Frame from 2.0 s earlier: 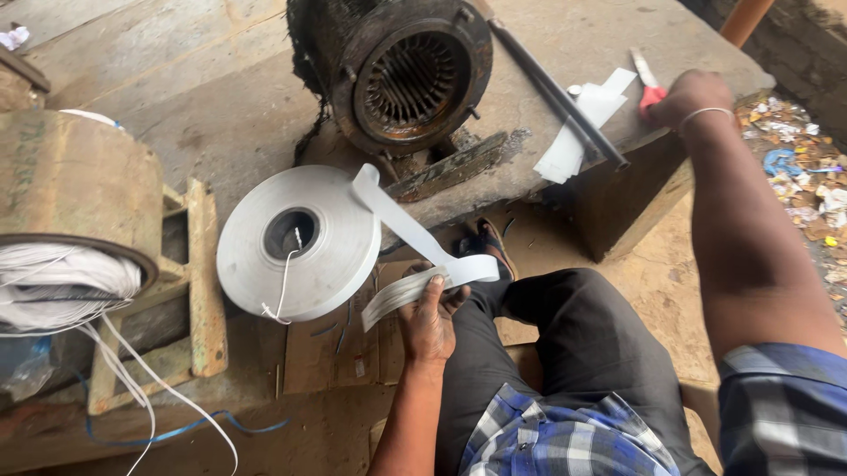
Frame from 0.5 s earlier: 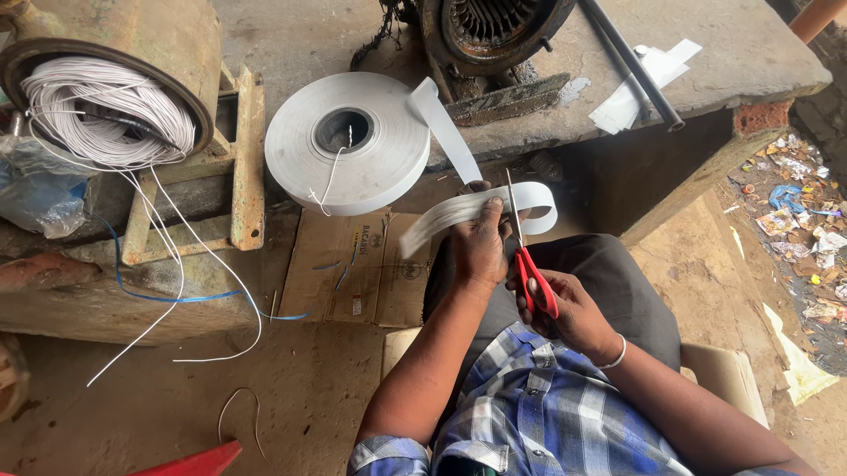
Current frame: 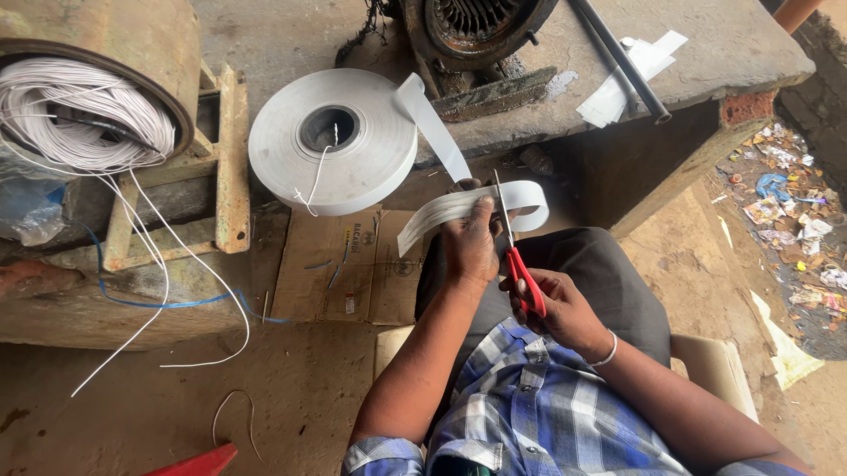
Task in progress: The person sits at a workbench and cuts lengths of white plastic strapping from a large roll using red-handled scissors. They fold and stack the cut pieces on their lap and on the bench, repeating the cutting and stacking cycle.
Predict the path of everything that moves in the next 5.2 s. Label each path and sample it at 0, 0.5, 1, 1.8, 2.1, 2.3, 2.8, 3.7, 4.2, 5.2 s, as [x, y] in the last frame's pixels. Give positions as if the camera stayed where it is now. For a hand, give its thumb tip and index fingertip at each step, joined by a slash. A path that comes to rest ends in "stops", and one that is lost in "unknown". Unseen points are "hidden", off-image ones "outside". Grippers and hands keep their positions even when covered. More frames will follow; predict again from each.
red-handled scissors: [515, 257] [518, 266] [704, 53] [697, 55] stops
smudged creased white strip: [443, 210] [427, 200] [426, 204] [453, 213] [476, 200] [472, 197] [518, 196] [529, 221] [536, 241] [512, 206]
loose end of white strapping roll: [441, 139] [441, 140] [443, 139] [444, 143] [445, 148] [443, 146] [445, 150] [446, 150] [447, 155] [445, 147]
cut white strapping piece: hidden hidden hidden [429, 205] [467, 243] [445, 227] hidden hidden [518, 172] [606, 111]
left hand: [487, 202]/[480, 185] [461, 188]/[448, 177] [491, 200]/[471, 176] [512, 208]/[494, 187] [500, 204]/[500, 201] [503, 204]/[502, 196] [536, 226]/[530, 219] [537, 231]/[532, 227] [538, 233]/[532, 228] [527, 222]/[523, 225]
right hand: [521, 282]/[504, 289] [530, 304]/[513, 298] [687, 67]/[704, 74] [519, 205]/[520, 200] [525, 214]/[534, 214] [539, 204]/[525, 194] [524, 191]/[523, 194] [537, 193]/[520, 207] [533, 188]/[537, 188] [611, 124]/[607, 118]

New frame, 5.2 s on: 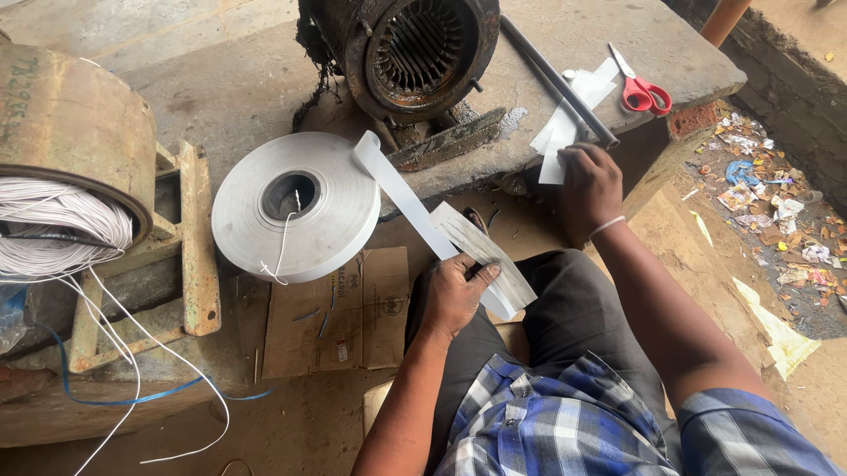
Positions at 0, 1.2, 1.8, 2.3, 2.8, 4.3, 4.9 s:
smudged creased white strip: [482, 251] [452, 243] [447, 239] [489, 255] [497, 251] [471, 277] [422, 263]
loose end of white strapping roll: [408, 202] [389, 176] [391, 184] [406, 201] [410, 199] [399, 203] [408, 200]
cut white strapping piece: [559, 148] [563, 127] [563, 127] hidden hidden hidden hidden
left hand: [498, 266]/[496, 269] [478, 260]/[477, 260] [461, 250]/[464, 247] [489, 265]/[481, 247] [497, 259]/[475, 229] [481, 247]/[485, 245] [347, 250]/[362, 238]

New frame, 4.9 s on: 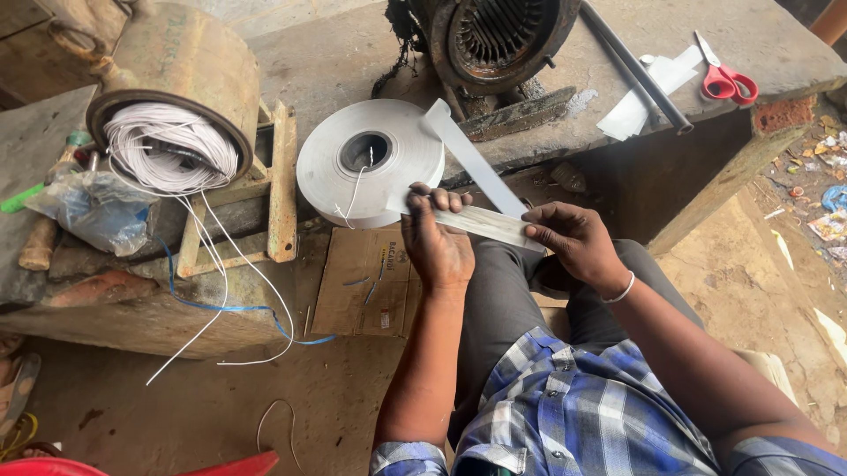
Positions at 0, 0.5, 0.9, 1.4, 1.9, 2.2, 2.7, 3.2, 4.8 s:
red-handled scissors: [719, 73] [719, 73] [719, 73] [733, 59] [549, 287] [525, 252] stops
smudged creased white strip: [479, 222] [459, 211] [419, 218] [425, 221] [432, 232] [446, 234] [451, 235] [450, 236] [455, 226]
left hand: [415, 197]/[428, 189] [522, 219]/[517, 191] [487, 208]/[479, 190] [480, 206]/[470, 192] [486, 211]/[474, 197] [495, 213]/[485, 200] [501, 217]/[490, 204] [503, 217]/[493, 203] [498, 211]/[492, 200]
right hand: [532, 232]/[528, 222] [532, 211]/[526, 204] [699, 70]/[697, 70] [720, 86]/[740, 91] [569, 310]/[542, 320] [534, 278]/[516, 285] stops

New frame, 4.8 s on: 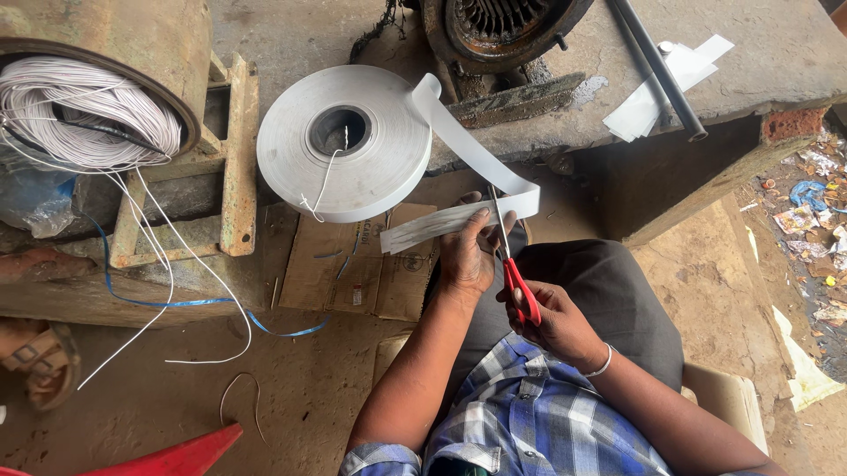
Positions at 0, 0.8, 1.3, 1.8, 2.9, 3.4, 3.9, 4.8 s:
red-handled scissors: [511, 270] [729, 114] hidden hidden [756, 68] stops
smudged creased white strip: [437, 223] [429, 225] [451, 215] [477, 202] [514, 215] [522, 228] [518, 230] [529, 253]
loose end of white strapping roll: [474, 152] [474, 151] [436, 124] [484, 154] [453, 129] [461, 139] [460, 135] [473, 154]
cut white strapping piece: hidden hidden hidden hidden [521, 194] [528, 207] [526, 208] [561, 215]
left hand: [485, 212]/[480, 197] [496, 213]/[487, 198] [504, 191]/[505, 187] [522, 210]/[516, 201] [539, 243]/[537, 232] [544, 260]/[540, 250] [545, 270]/[540, 257] [521, 229]/[514, 222]
right hand: [518, 292]/[500, 299] [713, 156]/[712, 157] unknown

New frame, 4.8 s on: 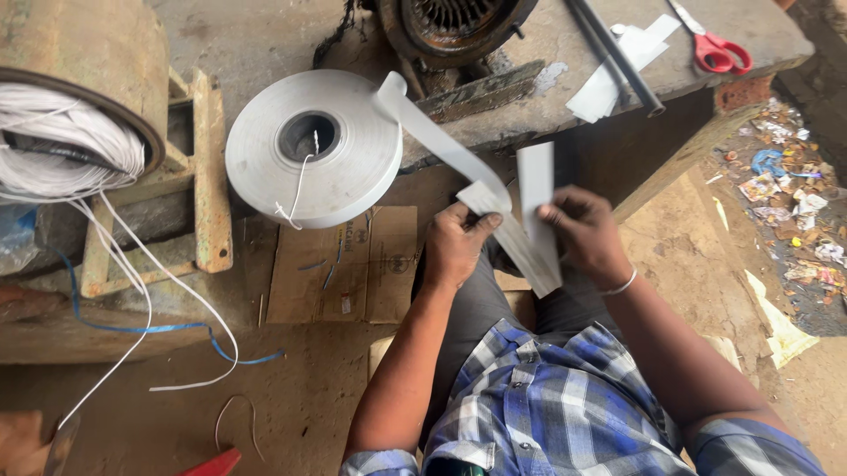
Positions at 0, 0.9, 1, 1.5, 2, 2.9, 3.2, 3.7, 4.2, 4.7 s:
smudged creased white strip: [511, 239] [506, 229] [505, 229] [494, 229] [506, 233] [467, 215] [472, 229] [467, 236] [385, 206] [363, 197]
loose end of white strapping roll: [446, 147] [446, 145] [446, 145] [455, 146] [450, 136] [418, 138] [412, 146] [409, 151] [428, 156] [421, 149]
cut white strapping piece: [537, 198] [629, 55] [631, 48] [600, 85] hidden hidden hidden hidden hidden hidden
left hand: [500, 217]/[493, 211] [499, 215]/[493, 210] [499, 216]/[491, 211] [487, 215]/[478, 210] [494, 212]/[482, 205] [444, 192]/[472, 179] [462, 188]/[487, 191] [466, 195]/[482, 195] [300, 210]/[313, 193] [418, 197]/[402, 159]
right hand: [544, 209]/[552, 209] [610, 91]/[606, 94] [609, 87]/[608, 88] [513, 221]/[507, 209] [506, 207]/[500, 193] [490, 224]/[511, 187] [492, 210]/[508, 145] [458, 240]/[447, 161] [449, 201]/[449, 193] [447, 182]/[446, 176]

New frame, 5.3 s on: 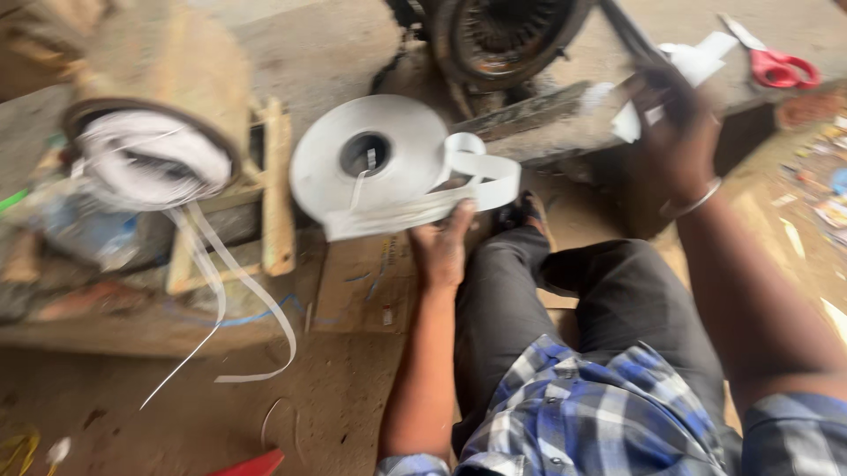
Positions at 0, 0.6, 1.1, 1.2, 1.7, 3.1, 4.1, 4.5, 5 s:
red-handled scissors: [766, 57] [763, 54] [768, 107] [688, 180] [513, 279] [548, 224] [757, 57] stops
smudged creased white strip: [397, 216] [399, 222] [413, 220] [400, 227] [402, 228] [401, 228] [481, 218] [483, 200] [470, 200]
loose end of white strapping roll: [487, 167] [495, 153] [494, 149] [492, 150] [475, 155] [481, 161] stops
cut white strapping piece: hidden hidden hidden hidden hidden [402, 232] [481, 223] [481, 206] [667, 103]
left hand: [468, 204]/[455, 183] [455, 201]/[442, 187] [454, 202]/[438, 189] [453, 202]/[438, 188] [457, 203]/[442, 189] [460, 200]/[444, 188] [538, 225]/[530, 208] [517, 213]/[512, 206] [504, 208]/[498, 201]
right hand: [647, 97]/[642, 76] [757, 69]/[792, 64] [741, 138]/[728, 133] [684, 205]/[660, 181] [526, 305]/[507, 302] [555, 253]/[544, 242] [560, 217]/[548, 214] [560, 214]/[565, 217] [690, 136]/[688, 141]

